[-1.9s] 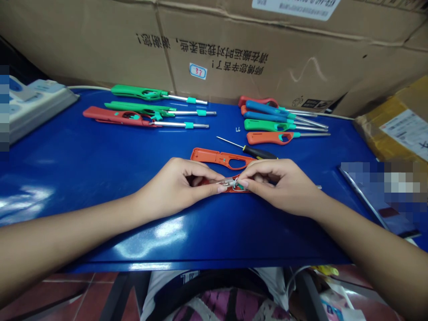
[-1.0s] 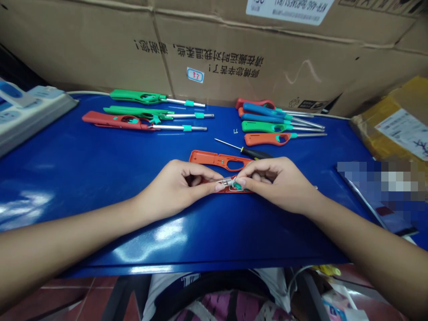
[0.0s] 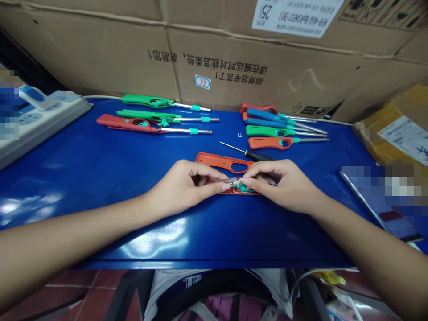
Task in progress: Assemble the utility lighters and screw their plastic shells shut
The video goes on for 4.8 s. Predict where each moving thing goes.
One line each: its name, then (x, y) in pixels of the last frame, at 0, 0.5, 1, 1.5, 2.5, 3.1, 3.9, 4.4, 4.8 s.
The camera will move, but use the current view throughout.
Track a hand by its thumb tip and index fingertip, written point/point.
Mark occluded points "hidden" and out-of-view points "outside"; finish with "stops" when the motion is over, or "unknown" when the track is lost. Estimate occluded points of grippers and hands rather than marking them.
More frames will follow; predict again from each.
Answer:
orange lighter body with metal nozzle: (237, 188) (234, 186) (229, 185) (229, 184) (228, 184) (228, 183) (234, 183) stops
left hand: (230, 188)/(231, 184) (227, 186)/(231, 184) (218, 184)/(227, 182) (218, 181)/(225, 179) (215, 188)/(215, 185) (216, 188)/(217, 186) (220, 191)/(229, 186) (220, 190)/(228, 186) (210, 168)/(219, 164)
right hand: (241, 181)/(240, 186) (247, 183)/(240, 177) (244, 196)/(228, 186) (247, 202)/(227, 187) (248, 201)/(230, 186) (246, 205)/(227, 188) (255, 189)/(241, 180) (252, 194)/(236, 176) (260, 169)/(245, 168)

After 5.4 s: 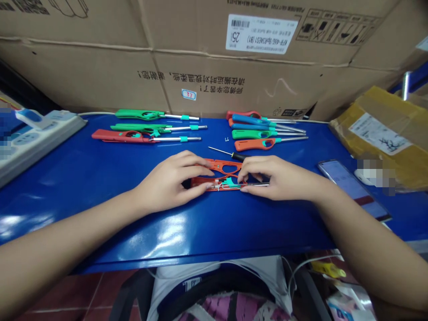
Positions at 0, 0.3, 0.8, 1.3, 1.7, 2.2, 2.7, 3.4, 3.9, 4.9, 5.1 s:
orange plastic shell half: (220, 166) (220, 166) (220, 166) (220, 166) (220, 166) (220, 166) (223, 161) (222, 182) (221, 182) (220, 182) (220, 177)
left hand: (209, 184)/(215, 177) (211, 191)/(219, 188) (213, 191)/(219, 190) (210, 192)/(227, 187) (211, 193)/(227, 188) (204, 174)/(216, 167) (203, 169)/(211, 153) (205, 191)/(207, 180) (203, 190)/(209, 181) (210, 192)/(206, 189) (207, 188)/(205, 183)
right hand: (246, 187)/(241, 186) (243, 185)/(240, 186) (242, 187)/(242, 190) (243, 185)/(245, 189) (249, 184)/(249, 186) (246, 170)/(238, 169) (244, 155)/(247, 160) (240, 188)/(232, 177) (239, 188)/(232, 178) (235, 185)/(234, 182) (238, 183)/(234, 177)

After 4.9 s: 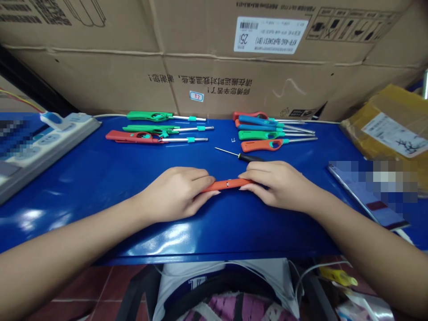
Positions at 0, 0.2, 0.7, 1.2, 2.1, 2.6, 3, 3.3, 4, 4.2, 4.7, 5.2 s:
orange lighter body with metal nozzle: (229, 186) (228, 181) (230, 176) (226, 183) (231, 183) (222, 172) (204, 150) (212, 160) (221, 172) (219, 169) (222, 174) (228, 169)
orange plastic shell half: (227, 183) (227, 177) (228, 172) (225, 180) (229, 180) (220, 168) (201, 149) (209, 159) (218, 170) (217, 168) (221, 171) (226, 166)
left hand: (217, 192)/(213, 189) (215, 188)/(212, 183) (212, 157)/(216, 159) (220, 187)/(227, 178) (222, 188)/(230, 179) (212, 170)/(214, 169) (194, 146)/(191, 151) (208, 156)/(203, 162) (218, 175)/(219, 170) (216, 174)/(219, 165) (215, 181)/(218, 171) (217, 172)/(219, 163)
right hand: (242, 186)/(241, 183) (245, 184)/(241, 178) (243, 186)/(236, 164) (243, 191)/(228, 181) (240, 189)/(231, 184) (248, 174)/(245, 163) (268, 152)/(264, 146) (261, 158)/(255, 158) (251, 171)/(244, 173) (248, 171)/(242, 170) (242, 177)/(238, 175) (245, 175)/(241, 163)

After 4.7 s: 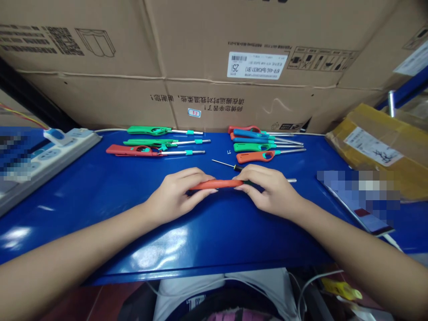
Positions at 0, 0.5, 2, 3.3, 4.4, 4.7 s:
orange lighter body with metal nozzle: (219, 185) (224, 180) (233, 196) (239, 196) stops
orange plastic shell half: (218, 183) (223, 177) (231, 194) (236, 194) stops
black and yellow screwdriver: (237, 169) (237, 169) (248, 150) (258, 151) (246, 159) (250, 158)
tiny silver screw: hidden hidden hidden (217, 164) (210, 184) (213, 188)
left hand: (213, 193)/(216, 182) (214, 183)/(216, 174) (213, 204)/(214, 193) (221, 208)/(222, 190) (217, 188)/(215, 191) (216, 191)/(216, 193)
right hand: (238, 187)/(235, 186) (241, 186)/(237, 174) (256, 157)/(253, 148) (276, 139)/(271, 145) (264, 134)/(256, 144) (272, 133)/(262, 143)

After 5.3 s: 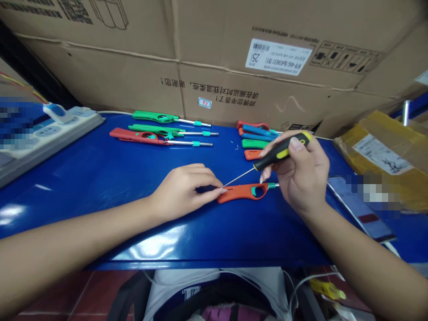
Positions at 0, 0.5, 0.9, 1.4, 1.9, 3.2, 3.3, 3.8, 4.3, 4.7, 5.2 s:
black and yellow screwdriver: (261, 164) (258, 169) (253, 175) (256, 174) (252, 183) (248, 177) (247, 178) (250, 181) stops
left hand: (224, 191)/(224, 192) (223, 190)/(222, 194) (226, 194)/(223, 195) (224, 205)/(229, 188) stops
right hand: (291, 139)/(277, 142) (283, 154)/(277, 150) (279, 163)/(272, 155) (278, 161)/(272, 157) (270, 180)/(267, 165) (265, 169)/(263, 138) (257, 172)/(260, 148) (255, 173)/(259, 152) (253, 185)/(254, 166) (251, 184)/(254, 160) (255, 182)/(256, 160)

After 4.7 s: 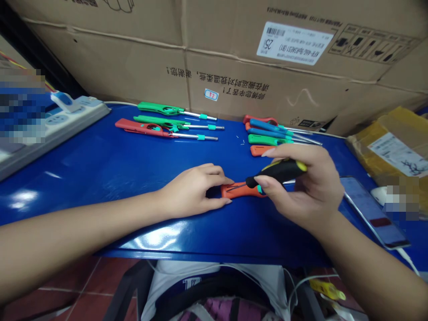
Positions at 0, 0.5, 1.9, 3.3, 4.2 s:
right hand: (258, 179)/(264, 153) (263, 178)/(266, 153) (268, 184)/(270, 147) (265, 183)/(271, 135) (259, 184)/(264, 144)

